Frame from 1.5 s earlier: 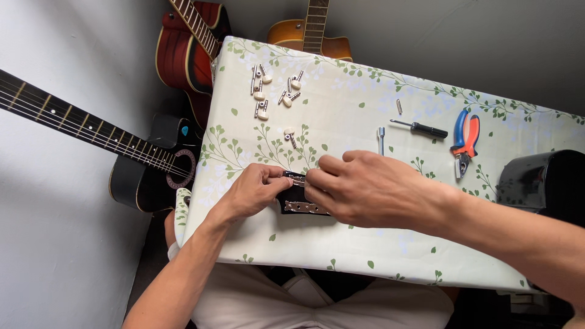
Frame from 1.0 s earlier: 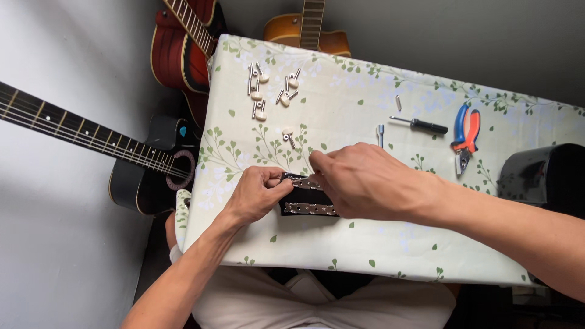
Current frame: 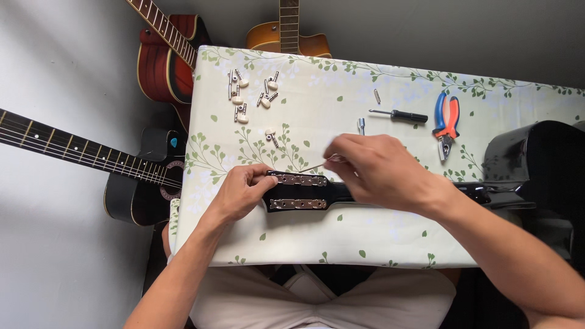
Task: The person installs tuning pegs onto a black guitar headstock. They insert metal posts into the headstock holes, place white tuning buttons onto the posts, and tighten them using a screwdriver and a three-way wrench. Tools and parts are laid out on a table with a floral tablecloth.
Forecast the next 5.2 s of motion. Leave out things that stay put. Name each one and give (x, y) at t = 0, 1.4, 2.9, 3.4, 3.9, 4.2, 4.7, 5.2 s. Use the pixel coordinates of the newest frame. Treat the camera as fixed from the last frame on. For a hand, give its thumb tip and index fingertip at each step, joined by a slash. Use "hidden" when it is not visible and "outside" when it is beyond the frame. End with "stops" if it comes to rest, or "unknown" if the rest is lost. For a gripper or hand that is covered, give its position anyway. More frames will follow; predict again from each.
small red-handled screwdriver: (331, 160) (341, 178) (330, 179) (335, 181) (337, 176) (368, 169) (363, 174) (355, 176)
glossy black guitar without strings: (489, 195) (485, 190) (477, 186) (483, 189) (487, 192) (494, 196) (494, 194) (489, 190)
left hand: (270, 180)/(273, 186) (312, 180)/(306, 183) (310, 178)/(302, 185) (311, 179)/(302, 186) (310, 180)/(302, 186) (314, 181)/(307, 179) (325, 184)/(312, 180) (324, 182)/(310, 180)
right hand: (332, 161)/(334, 161) (342, 176)/(345, 180) (339, 182)/(345, 183) (348, 183)/(347, 185) (338, 173)/(339, 180) (370, 172)/(366, 172) (366, 177)/(364, 178) (360, 176)/(359, 177)

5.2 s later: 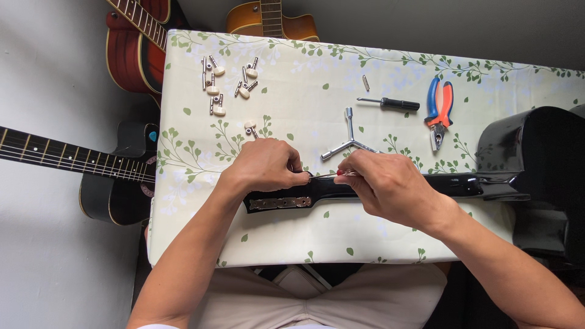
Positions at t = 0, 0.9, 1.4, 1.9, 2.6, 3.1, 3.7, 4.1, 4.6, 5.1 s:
right hand: (345, 174)/(344, 174) (336, 172)/(352, 168) (339, 175)/(350, 173) (335, 175)/(347, 170) (345, 174)/(344, 173) (347, 179)/(347, 173) (351, 173)/(357, 180) (352, 177)/(353, 178) (357, 183)/(339, 177) (343, 173)/(347, 180)

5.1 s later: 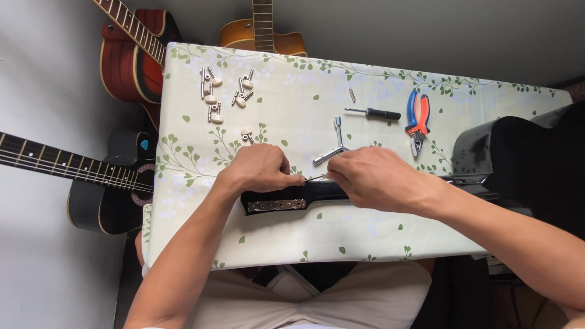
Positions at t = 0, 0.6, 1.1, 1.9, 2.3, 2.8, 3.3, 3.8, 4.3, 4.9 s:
small red-handled screwdriver: (328, 175) (285, 201) (277, 204) (272, 206) (264, 208) (266, 209) (269, 207) (272, 206) (275, 205) (300, 202)
glossy black guitar without strings: (464, 185) (452, 192) (448, 191) (445, 190) (442, 190) (442, 190) (441, 187) (446, 191) (448, 189) (460, 191)
left hand: (303, 180)/(286, 183) (253, 210)/(255, 192) (250, 209)/(253, 192) (252, 207)/(253, 193) (252, 209)/(252, 197) (252, 210)/(250, 199) (250, 209)/(250, 197) (248, 210)/(252, 195) (248, 208)/(250, 196) (268, 212)/(254, 177)
right hand: (336, 174)/(340, 181) (291, 202)/(285, 206) (283, 199)/(281, 209) (282, 203)/(287, 201) (271, 208)/(282, 201) (271, 206)/(280, 201) (282, 208)/(285, 206) (292, 201)/(281, 200) (286, 203)/(290, 204) (306, 199)/(310, 208)

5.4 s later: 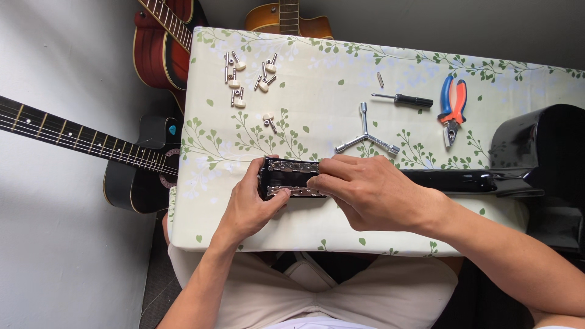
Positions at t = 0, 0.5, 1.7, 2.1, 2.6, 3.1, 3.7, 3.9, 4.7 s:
small red-handled screwdriver: (314, 188) (316, 187) (308, 189) hidden hidden hidden (349, 178) (347, 183) (344, 184)
right hand: (326, 182)/(325, 193) (317, 188)/(325, 186) (305, 190)/(326, 185) (320, 185)/(322, 189) (333, 192)/(318, 181) (335, 194)/(324, 188) (351, 182)/(348, 181) (349, 184)/(346, 185) (348, 184)/(347, 188)

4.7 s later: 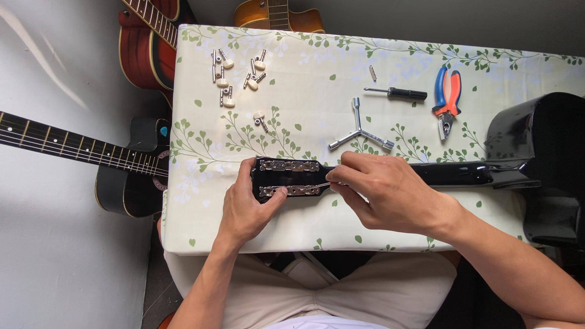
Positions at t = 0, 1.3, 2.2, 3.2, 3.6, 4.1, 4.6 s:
small red-handled screwdriver: (335, 183) (325, 191) hidden hidden hidden hidden hidden
left hand: (284, 193)/(263, 165) (284, 191)/(264, 161) (301, 198)/(237, 168) (303, 191)/(269, 183) stops
right hand: (338, 183)/(337, 187) (332, 188)/(334, 188) (325, 203)/(326, 197) (332, 202)/(331, 197) (334, 196)/(333, 192) (332, 196)/(330, 191) (337, 204)/(327, 194)

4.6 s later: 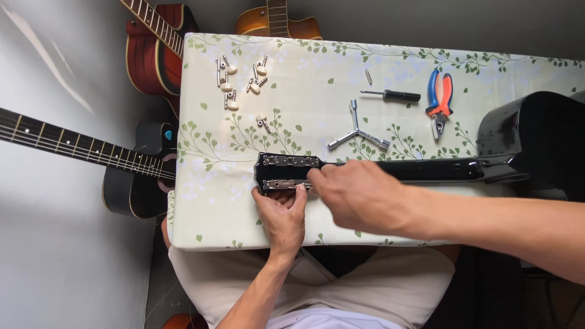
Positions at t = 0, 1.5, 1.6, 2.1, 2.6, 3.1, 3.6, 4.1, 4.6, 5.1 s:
small red-handled screwdriver: hidden hidden hidden hidden (337, 180) (398, 164) (389, 165) (385, 170) (382, 170) (360, 188)
tuning peg with white button: (233, 102) (233, 102) (233, 102) (233, 102) (233, 102) (233, 102) (231, 102) (233, 156) (257, 213) (272, 207)
left hand: (305, 185)/(274, 181) (305, 186)/(274, 181) (305, 186)/(275, 181) (302, 185)/(272, 181) (303, 184)/(268, 179) (260, 174)/(250, 172) (236, 112)/(229, 105) (243, 158)/(233, 155) (268, 215)/(258, 214) (278, 209)/(274, 203)
right hand: (336, 195)/(327, 186) (334, 177)/(329, 173) (337, 185)/(326, 181) (342, 189)/(338, 183) (340, 180)/(345, 181) (399, 168)/(401, 166) (392, 169)/(386, 163) (381, 168)/(381, 168) (384, 170)/(381, 171) (343, 184)/(344, 184)

